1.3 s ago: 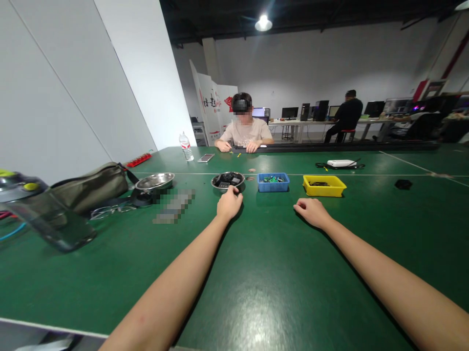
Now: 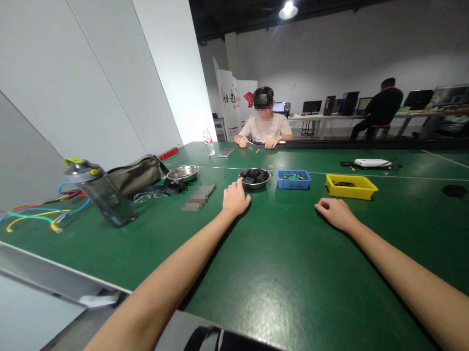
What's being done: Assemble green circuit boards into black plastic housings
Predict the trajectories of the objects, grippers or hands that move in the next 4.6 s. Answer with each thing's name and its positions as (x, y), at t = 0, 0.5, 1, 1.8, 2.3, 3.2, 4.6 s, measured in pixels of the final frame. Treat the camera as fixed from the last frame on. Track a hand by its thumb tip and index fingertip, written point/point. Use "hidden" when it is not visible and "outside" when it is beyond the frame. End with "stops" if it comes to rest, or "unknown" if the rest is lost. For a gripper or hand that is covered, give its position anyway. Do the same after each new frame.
steel bowl of black housings: (255, 178) (255, 178) (255, 178) (257, 182) (255, 188) (291, 242) (299, 248)
left hand: (247, 195)/(241, 179) (201, 206)/(187, 195) (225, 200)/(220, 191) (245, 188)/(244, 188) (241, 187)/(243, 183) (281, 217)/(285, 217) (296, 219)/(282, 225)
right hand: (315, 204)/(318, 212) (316, 205)/(318, 211) (314, 203)/(315, 210) (314, 203)/(315, 210) (314, 203)/(315, 209) (315, 204)/(317, 210) (313, 254)/(308, 243)

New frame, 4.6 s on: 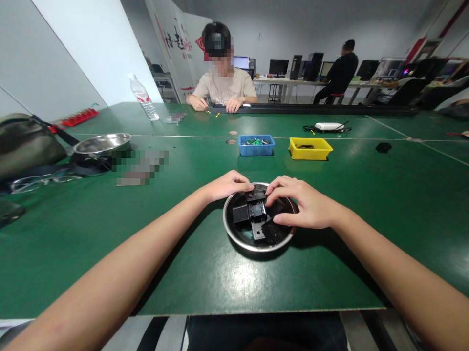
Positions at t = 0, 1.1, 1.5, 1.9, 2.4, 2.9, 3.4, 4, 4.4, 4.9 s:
steel bowl of black housings: (259, 218) (249, 203) (228, 171) (204, 146) (205, 142) stops
black plastic housing: hidden (271, 206) (283, 180) (275, 188) (263, 191) (269, 192) (263, 183) (263, 190) (264, 185) (263, 185)
left hand: (257, 189)/(243, 197) (246, 179)/(233, 188) (215, 164)/(211, 168) (199, 152)/(191, 148) (252, 189)/(252, 174) (264, 198)/(269, 187) (259, 187)/(263, 178) (263, 196)/(254, 187) (264, 192)/(261, 180) (263, 191)/(257, 181)
right hand: (273, 221)/(269, 211) (276, 207)/(268, 209) (287, 177)/(285, 175) (279, 186)/(278, 184) (266, 192)/(266, 189) (282, 182)/(280, 185) (281, 184)/(280, 187) (261, 201)/(258, 186) (266, 195)/(261, 181) (266, 195)/(262, 181)

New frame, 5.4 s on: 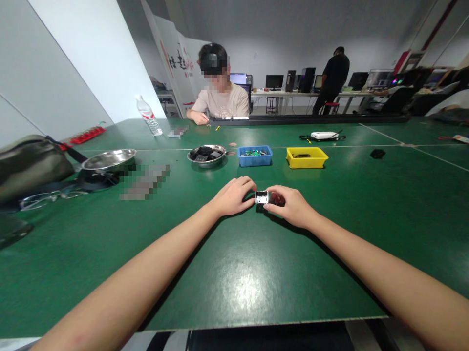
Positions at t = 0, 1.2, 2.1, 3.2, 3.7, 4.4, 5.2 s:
black plastic housing: (262, 198) (260, 208) stops
blue bin of circuit boards: (255, 156) (254, 157) (257, 176) (263, 179) stops
left hand: (256, 199)/(255, 194) (249, 193)/(250, 187) (245, 194)/(244, 170) (247, 192)/(248, 174) stops
right hand: (264, 207)/(262, 197) (265, 168)/(264, 158) (276, 190)/(273, 189) (279, 179)/(275, 172) (280, 178)/(279, 173) (275, 182)/(279, 181) (267, 190)/(261, 183)

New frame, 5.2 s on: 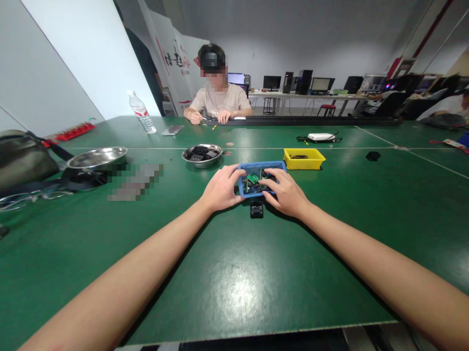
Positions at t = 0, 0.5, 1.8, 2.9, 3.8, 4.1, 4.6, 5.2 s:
blue bin of circuit boards: (262, 180) (261, 180) (259, 179) (256, 176) (249, 171) (254, 170) (252, 157) (252, 158)
green circuit board: hidden hidden (267, 184) (277, 179) (268, 215) stops
left hand: (246, 194)/(245, 176) (246, 194)/(244, 175) (245, 195)/(243, 176) (242, 192)/(239, 173) (233, 183)/(231, 167) (238, 189)/(237, 167) (238, 187)/(236, 168) (238, 186)/(237, 171)
right hand: (264, 191)/(258, 184) (268, 187)/(268, 191) (273, 186)/(266, 187) (282, 174)/(280, 175) (274, 188)/(269, 177) (268, 180)/(267, 166) (265, 163)/(267, 152) (294, 172)/(300, 172)

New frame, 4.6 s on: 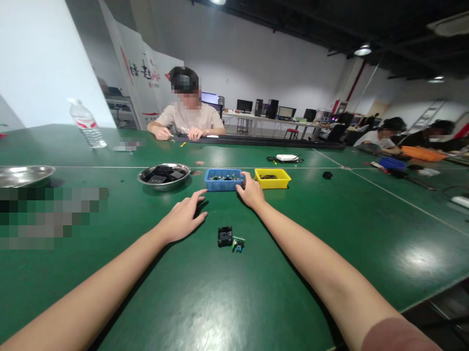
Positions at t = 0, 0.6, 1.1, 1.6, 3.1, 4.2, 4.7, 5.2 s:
black plastic housing: (225, 236) (225, 236) (225, 236) (225, 236) (225, 236) (224, 233) (221, 228) (217, 224)
green circuit board: (238, 244) (238, 244) (238, 244) (238, 244) (238, 244) (238, 244) (242, 238) (225, 224)
yellow bin of black parts: (273, 178) (273, 179) (246, 189) (228, 196) (276, 183) stops
thin black plastic frame: hidden hidden hidden hidden (232, 215) (257, 205) stops
left hand: (208, 211)/(207, 190) (209, 211)/(208, 194) (214, 209)/(225, 197) (225, 216)/(233, 212) (229, 218)/(230, 213) (234, 237)/(232, 237) (242, 251)/(246, 235) (228, 231)/(227, 224)
right hand: (238, 185)/(241, 173) (266, 193)/(271, 192) (253, 212)/(256, 212) (243, 217)/(244, 217) (239, 219)/(234, 199) (257, 209)/(263, 212) (252, 213)/(244, 204) (251, 213)/(248, 209)

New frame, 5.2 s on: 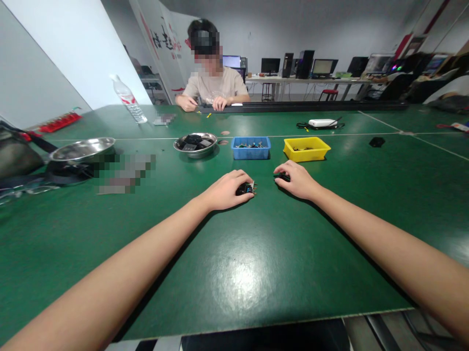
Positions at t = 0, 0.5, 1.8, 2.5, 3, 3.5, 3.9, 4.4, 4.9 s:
thin black plastic frame: (279, 175) (284, 181) (292, 183) (289, 180) (292, 163) (291, 175) (287, 179) (284, 181) (289, 171)
small black plastic cover: (285, 178) hidden (292, 189) (287, 185) stops
right hand: (276, 180)/(273, 177) (297, 184)/(286, 180) (297, 197)/(284, 183) (292, 191)/(283, 180) (295, 163)/(291, 162) (287, 174)/(284, 173) (287, 187)/(280, 177) (288, 188)/(283, 180) (288, 181)/(284, 167)

